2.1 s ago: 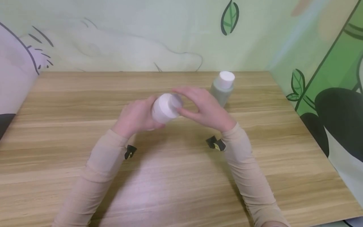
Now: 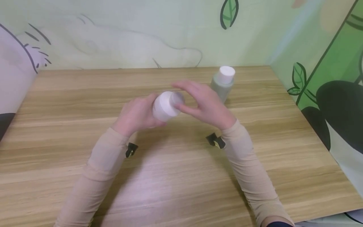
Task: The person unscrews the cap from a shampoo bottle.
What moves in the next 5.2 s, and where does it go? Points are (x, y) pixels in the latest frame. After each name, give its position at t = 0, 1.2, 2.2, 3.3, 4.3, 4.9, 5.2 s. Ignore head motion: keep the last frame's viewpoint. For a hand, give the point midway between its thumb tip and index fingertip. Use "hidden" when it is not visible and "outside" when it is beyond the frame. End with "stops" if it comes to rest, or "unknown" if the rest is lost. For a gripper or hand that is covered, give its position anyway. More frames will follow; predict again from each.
right hand: (172, 98) (174, 104) (175, 103) (173, 106) (172, 104) (170, 100) (171, 103)

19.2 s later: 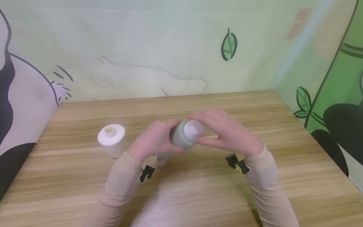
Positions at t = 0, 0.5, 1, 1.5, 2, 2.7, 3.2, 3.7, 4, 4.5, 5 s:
gray-green bottle: (180, 136) (180, 135) (178, 131) (177, 134) (177, 134) (178, 133) (178, 134) (183, 137) (184, 136) (187, 134) (207, 133)
white cap: (194, 130) (194, 128) (192, 125) (193, 129) (193, 127) (194, 129) (195, 130) (198, 134) (206, 127) (229, 108) (244, 122)
left hand: (183, 135) (183, 134) (181, 132) (181, 133) (181, 134) (181, 134) (181, 135) (185, 137) (186, 136) (189, 132) (210, 128)
right hand: (189, 128) (189, 125) (188, 123) (189, 128) (189, 127) (192, 131) (191, 128) (194, 133) (202, 130) (224, 112) (236, 122)

